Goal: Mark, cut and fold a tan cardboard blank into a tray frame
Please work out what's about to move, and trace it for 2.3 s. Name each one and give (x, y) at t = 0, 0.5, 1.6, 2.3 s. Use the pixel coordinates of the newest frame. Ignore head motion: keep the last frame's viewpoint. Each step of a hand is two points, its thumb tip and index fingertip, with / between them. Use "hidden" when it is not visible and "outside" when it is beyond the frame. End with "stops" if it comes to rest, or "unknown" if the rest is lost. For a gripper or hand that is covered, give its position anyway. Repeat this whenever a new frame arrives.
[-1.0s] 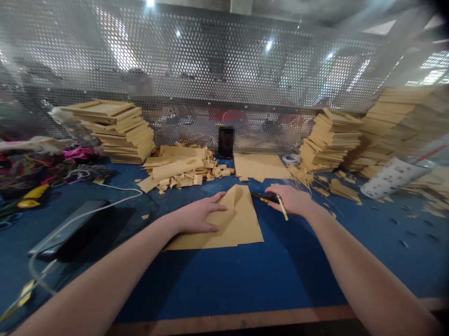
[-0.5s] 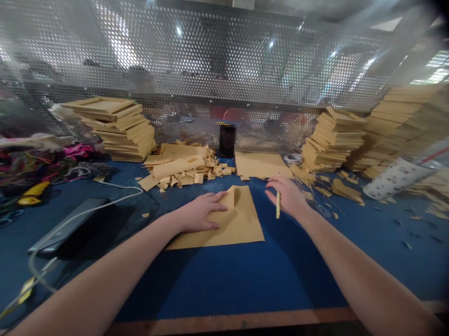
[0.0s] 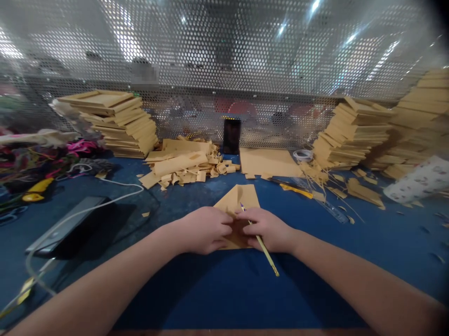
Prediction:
yellow pencil: (261, 242) (261, 243) (258, 259) (259, 259)
left hand: (226, 244)/(225, 237) (230, 248)/(235, 246) (219, 247)/(220, 248) (212, 246)/(217, 244)
right hand: (247, 239)/(245, 239) (249, 239)/(244, 240) (244, 249)/(248, 251) (244, 248)/(246, 251)

